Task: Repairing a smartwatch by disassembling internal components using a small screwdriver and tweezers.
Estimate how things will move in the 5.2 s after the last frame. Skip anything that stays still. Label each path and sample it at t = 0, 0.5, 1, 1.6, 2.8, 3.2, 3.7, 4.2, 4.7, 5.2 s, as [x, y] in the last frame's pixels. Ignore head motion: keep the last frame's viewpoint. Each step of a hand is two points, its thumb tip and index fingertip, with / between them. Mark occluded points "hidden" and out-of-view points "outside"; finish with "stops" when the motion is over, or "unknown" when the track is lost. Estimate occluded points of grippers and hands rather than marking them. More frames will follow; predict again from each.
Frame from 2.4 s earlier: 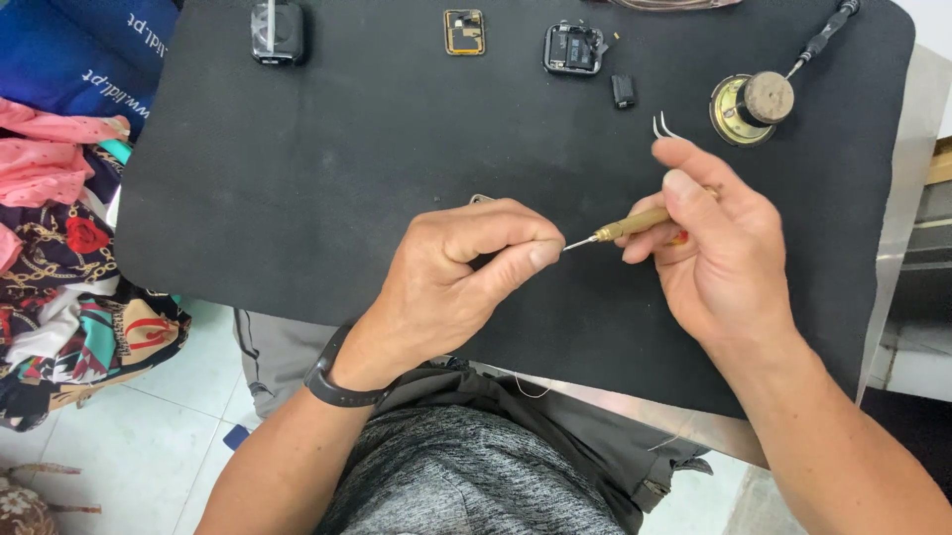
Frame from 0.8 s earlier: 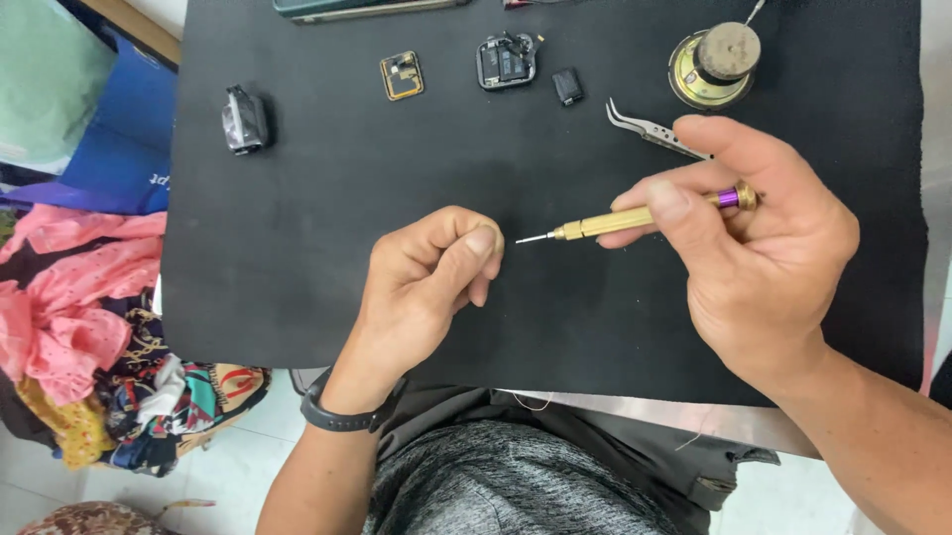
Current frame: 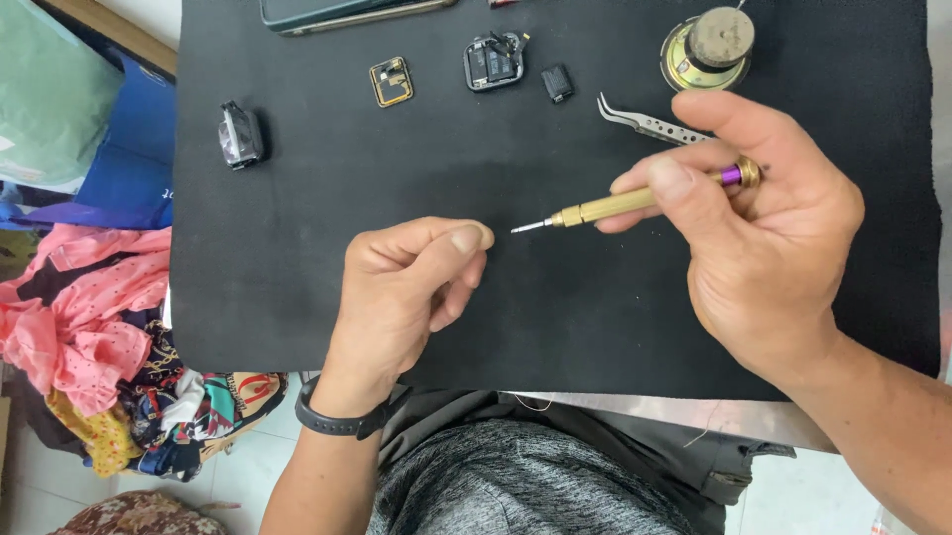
gold precision screwdriver with purple band: [632, 201] [631, 193] [629, 196] [626, 199] [662, 197] [665, 195] [676, 189] [687, 169] [698, 171] [704, 168]
left hand: [471, 232]/[489, 247] [494, 220]/[490, 253] [489, 221]/[491, 230] [492, 218]/[496, 229] [455, 226]/[459, 248] [452, 224]/[453, 255] [487, 199]/[472, 219] [497, 215]/[477, 241] [473, 221]/[467, 253] [505, 244]/[482, 255]
right hand: [660, 169]/[679, 111] [644, 161]/[668, 115] [610, 184]/[616, 170] [602, 185]/[632, 167] [620, 178]/[657, 137] [627, 172]/[668, 133] [630, 170]/[680, 123] [648, 148]/[706, 96] [655, 147]/[724, 91] [660, 144]/[729, 88]

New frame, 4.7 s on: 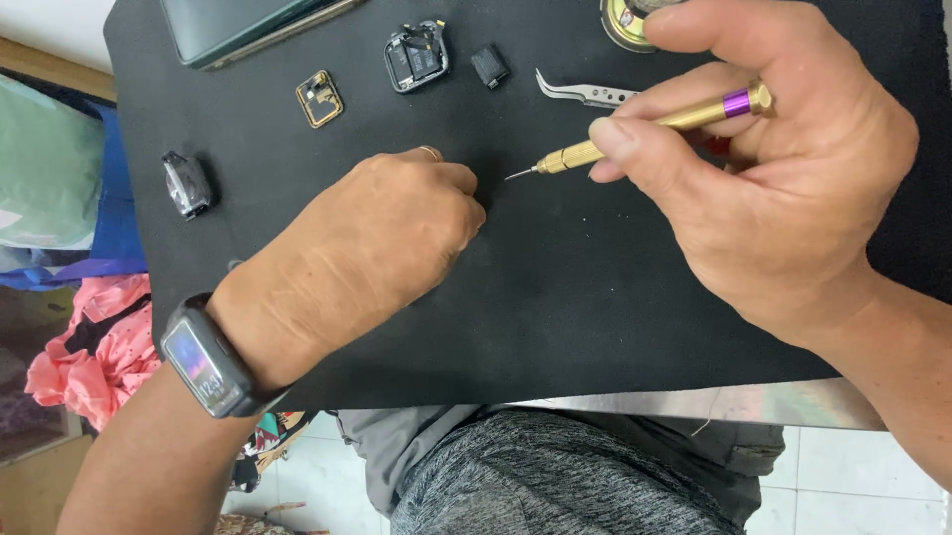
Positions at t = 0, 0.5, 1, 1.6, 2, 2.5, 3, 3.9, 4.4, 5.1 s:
gold precision screwdriver with purple band: [647, 132] [653, 128] [682, 149] [670, 129] [661, 134] [627, 141] [609, 133] [603, 108] [600, 127] [589, 137]
tiny silver screw: hidden hidden hidden [490, 143] [486, 147] [484, 121] [471, 113] hidden hidden hidden
left hand: [433, 221]/[432, 256] [467, 241]/[443, 258] [466, 142]/[484, 165] [469, 143]/[496, 182] [472, 140]/[498, 178] [463, 116]/[489, 146] [448, 110]/[474, 140] [432, 87]/[470, 123] [420, 202]/[419, 179] [448, 177]/[458, 153]
right hand: [595, 112]/[658, 30] [599, 108]/[663, 26] [662, 128]/[769, 45] [657, 106]/[743, 34] [646, 115]/[729, 46] [610, 125]/[638, 113] [593, 123]/[620, 118] [619, 82]/[619, 118] [614, 103]/[610, 127] [605, 118]/[604, 128]

